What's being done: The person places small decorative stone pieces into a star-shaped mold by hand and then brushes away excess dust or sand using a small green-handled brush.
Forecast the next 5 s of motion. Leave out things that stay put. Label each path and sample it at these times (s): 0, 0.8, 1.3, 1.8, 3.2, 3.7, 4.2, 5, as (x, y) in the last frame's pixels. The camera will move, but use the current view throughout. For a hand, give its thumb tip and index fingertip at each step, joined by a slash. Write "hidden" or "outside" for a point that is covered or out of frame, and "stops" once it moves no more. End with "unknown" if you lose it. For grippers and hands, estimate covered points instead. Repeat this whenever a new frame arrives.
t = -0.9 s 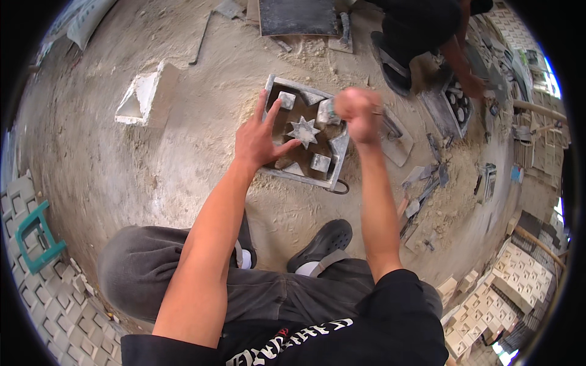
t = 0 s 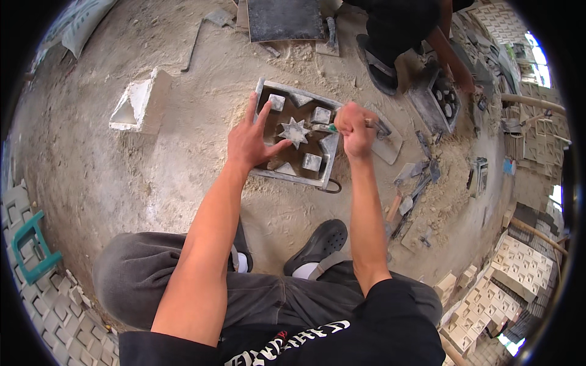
green-handled tamping tool: (335, 128) (334, 125) (333, 126) (336, 126) (333, 113) (333, 111) (328, 108) (319, 109)
right hand: (352, 106)/(351, 129) (357, 103)/(352, 128) (352, 103)/(347, 126) (348, 103)/(344, 125) (364, 83)/(350, 107) (350, 70)/(346, 103) (340, 70)/(337, 100) (313, 77)/(318, 103)

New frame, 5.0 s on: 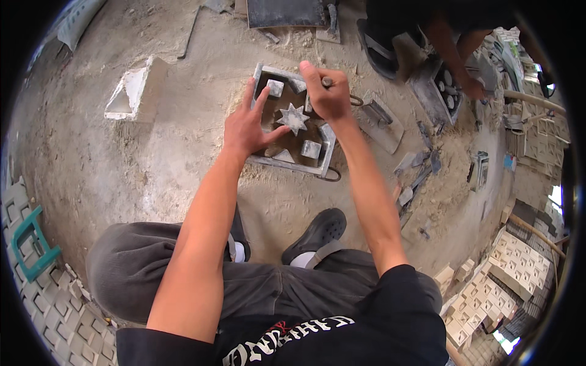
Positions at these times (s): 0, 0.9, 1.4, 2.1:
green-handled tamping tool: (317, 94) (332, 96) (340, 115) (345, 113)
right hand: (311, 61)/(316, 88) (374, 61)/(363, 92) (383, 89)/(369, 114) (387, 85)/(379, 117)

